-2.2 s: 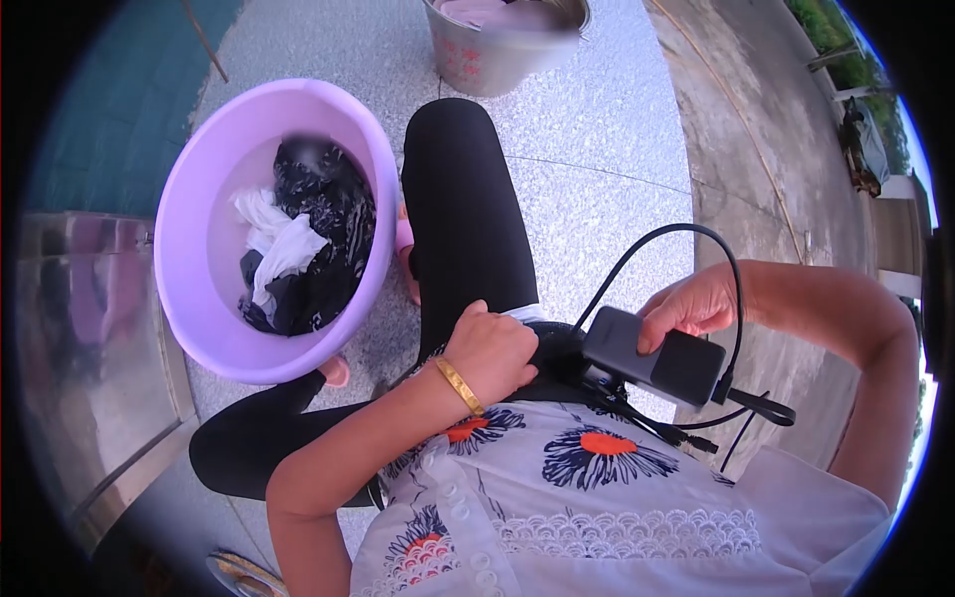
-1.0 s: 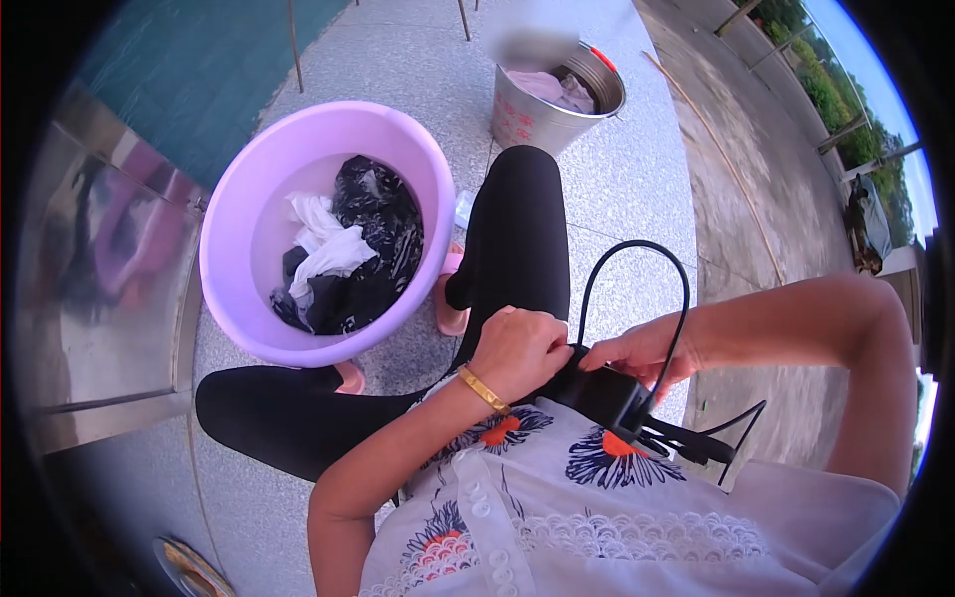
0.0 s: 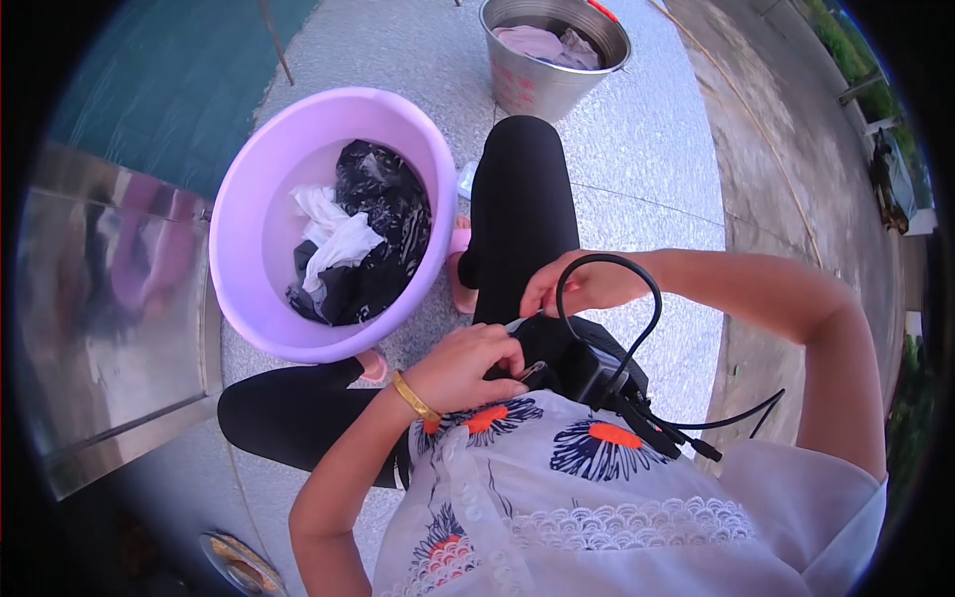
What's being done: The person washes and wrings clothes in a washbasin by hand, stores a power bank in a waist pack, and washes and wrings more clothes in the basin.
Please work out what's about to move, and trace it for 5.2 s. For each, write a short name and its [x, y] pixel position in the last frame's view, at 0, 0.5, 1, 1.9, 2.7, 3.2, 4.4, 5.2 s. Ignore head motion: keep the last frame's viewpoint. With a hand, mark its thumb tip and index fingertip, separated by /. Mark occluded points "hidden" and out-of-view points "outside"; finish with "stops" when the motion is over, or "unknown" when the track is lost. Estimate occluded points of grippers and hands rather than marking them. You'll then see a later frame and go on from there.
black power bank with cable: [594, 370] [569, 346] [541, 314] [541, 314] [550, 328] [543, 326] [509, 311] [509, 311]
left hand: [520, 390]/[510, 370] [497, 347]/[480, 356] [501, 306]/[490, 324] [480, 334]/[472, 324] [482, 325]/[481, 315] [485, 325]/[483, 313] [449, 310]/[445, 301] [437, 307]/[434, 304]
right hand: [556, 313]/[536, 315] [572, 313]/[539, 306] [555, 254]/[552, 273] [592, 185]/[544, 117] [590, 318]/[545, 274] [583, 321]/[539, 285] [487, 293]/[475, 290] [495, 280]/[492, 267]

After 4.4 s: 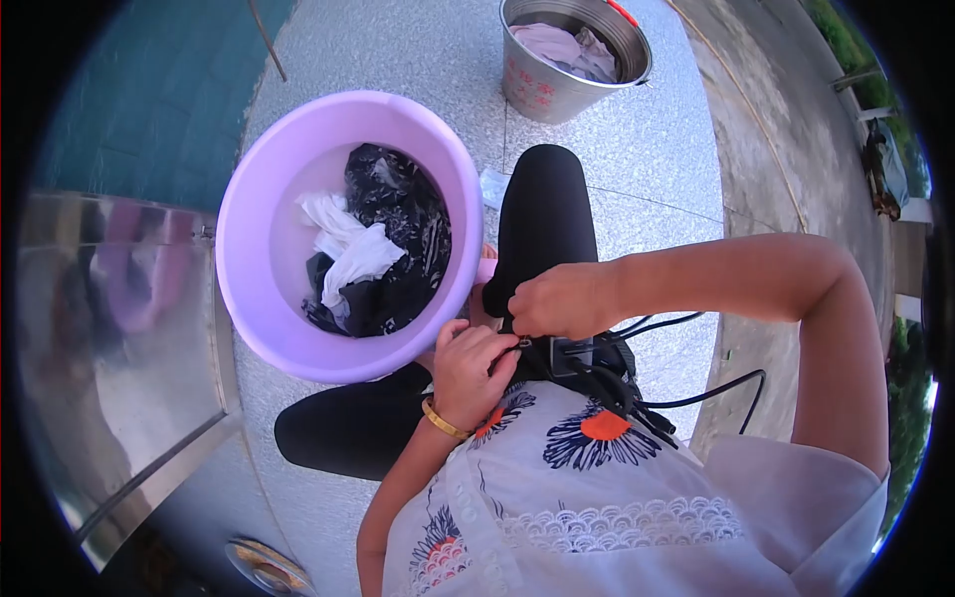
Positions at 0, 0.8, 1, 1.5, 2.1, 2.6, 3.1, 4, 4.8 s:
left hand: [515, 354]/[512, 347] [508, 356]/[506, 354] [500, 363]/[498, 362] [527, 384]/[537, 333] [534, 375]/[542, 322] [539, 379]/[548, 322] [553, 378]/[567, 325] [596, 385]/[617, 334] [596, 358]/[596, 351]
right hand: [548, 337]/[535, 333] [567, 337]/[566, 328] [564, 340]/[565, 330] [573, 311]/[570, 305] [673, 334]/[663, 322] [637, 384]/[643, 388] [650, 366]/[647, 379] [675, 393]/[667, 391] [679, 431]/[683, 425]

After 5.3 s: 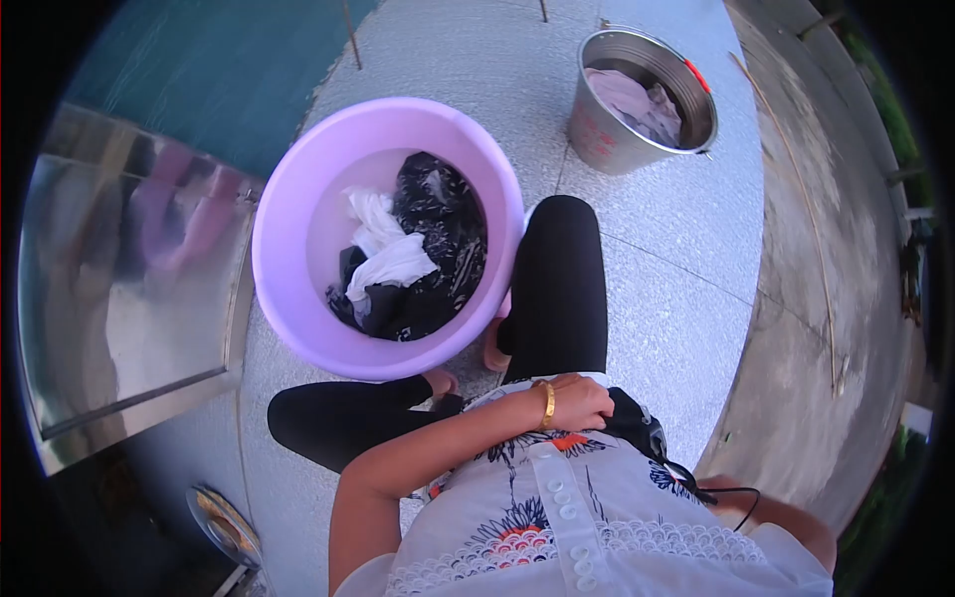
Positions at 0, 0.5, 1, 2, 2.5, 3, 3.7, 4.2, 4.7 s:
white garment with gray and black panels: [386, 252] [386, 252] [386, 252] [381, 268] [365, 283] [321, 216] [377, 217] [331, 256] [360, 306]
left hand: [600, 424]/[602, 414] [576, 405]/[581, 395] [460, 313]/[465, 303] [368, 302]/[381, 297] [304, 281]/[320, 263] [274, 280]/[290, 265] [350, 290]/[359, 283] [319, 266]/[356, 252] [397, 339]/[423, 321]
right hand: [704, 490]/[702, 488] [685, 259]/[678, 254] [470, 264]/[467, 261] [390, 329]/[383, 308] [348, 275]/[327, 247] [309, 164]/[298, 161] [388, 225]/[377, 213] [328, 258]/[303, 245] [365, 377]/[333, 371]

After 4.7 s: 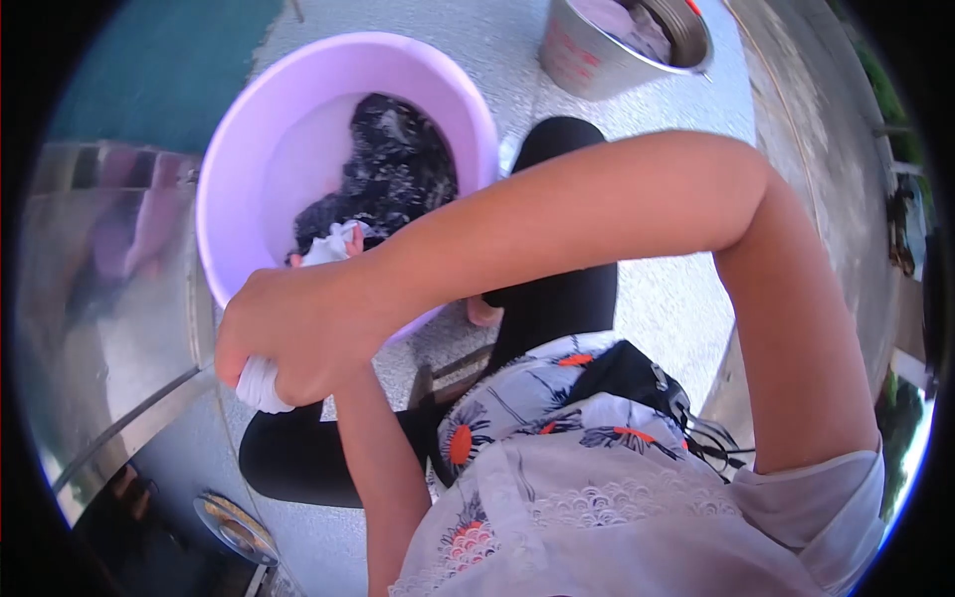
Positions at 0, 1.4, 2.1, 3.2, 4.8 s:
white garment with gray and black panels: [313, 276] [320, 249] [375, 257] [313, 266] [261, 251]
left hand: [360, 308]/[387, 283] [294, 265]/[327, 235] [399, 261]/[357, 251] [304, 258]/[331, 237] [307, 264]/[306, 243]
right hand: [303, 380]/[265, 374] [294, 143]/[294, 150] [339, 197]/[341, 178] [273, 180]/[277, 168] [280, 360]/[270, 355]

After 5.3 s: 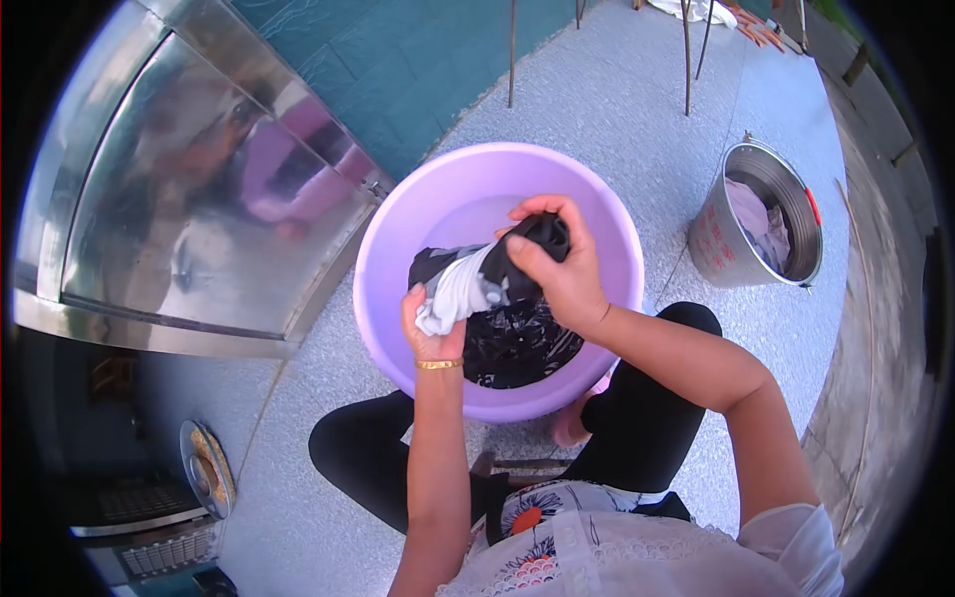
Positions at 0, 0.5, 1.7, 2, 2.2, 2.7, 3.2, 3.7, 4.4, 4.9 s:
white garment with gray and black panels: [477, 278] [496, 278] [533, 319] [482, 287] [479, 297] [492, 318] [495, 324] [499, 330] [510, 337] [505, 326]
left hand: [414, 289]/[431, 257] [481, 273]/[463, 231] [542, 336]/[550, 315] [480, 281]/[472, 252] [478, 291]/[474, 259] [459, 282]/[457, 270] [440, 299]/[460, 285] [469, 336]/[508, 350] [479, 342]/[520, 315] [471, 316]/[493, 292]
right hand: [515, 245]/[527, 219] [533, 236]/[532, 241] [519, 263]/[515, 270] [524, 243]/[511, 216] [509, 291]/[476, 255] [510, 269]/[500, 254] [509, 321]/[506, 299] [534, 369]/[524, 348] [554, 431]/[538, 414] [542, 345]/[528, 366]

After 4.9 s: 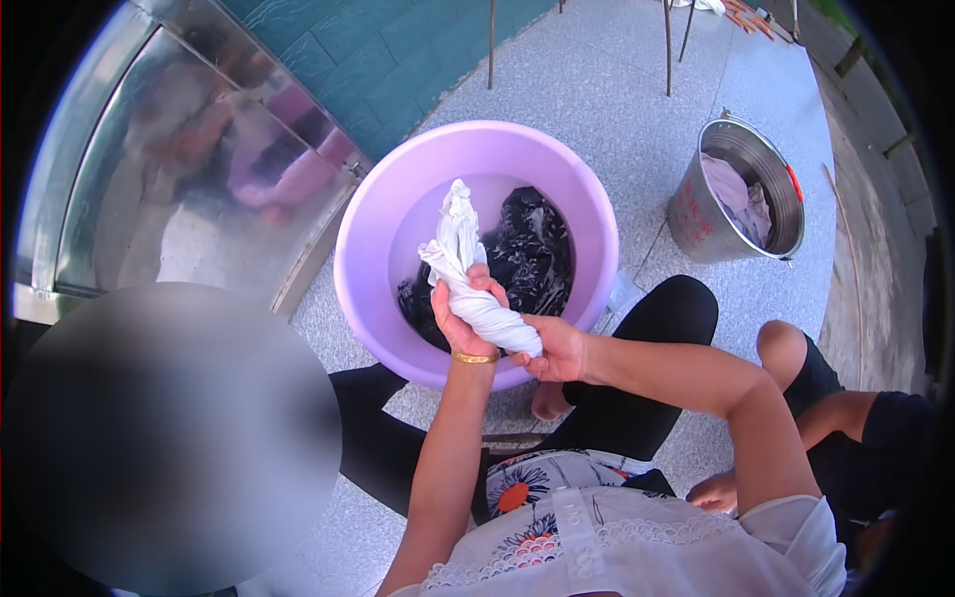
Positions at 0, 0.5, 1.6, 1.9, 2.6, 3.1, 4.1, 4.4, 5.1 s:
white garment with gray and black panels: [475, 291] [476, 287] [486, 272] [488, 275] [495, 282] [480, 304] [462, 312] [471, 309] [465, 303]
left hand: [441, 281]/[462, 257] [450, 260]/[474, 252] [456, 239]/[486, 235] [434, 263]/[480, 248] [530, 296]/[517, 293] [479, 285]/[490, 274] [423, 311]/[461, 293] [428, 301]/[477, 275] [417, 296]/[496, 265]
right hand: [513, 310]/[499, 331] [512, 355]/[484, 317] [505, 268]/[489, 297] [526, 252]/[465, 260] [487, 255]/[486, 237] [472, 256]/[488, 257] [462, 252]/[451, 253] [456, 237]/[456, 238] [468, 205]/[423, 222]

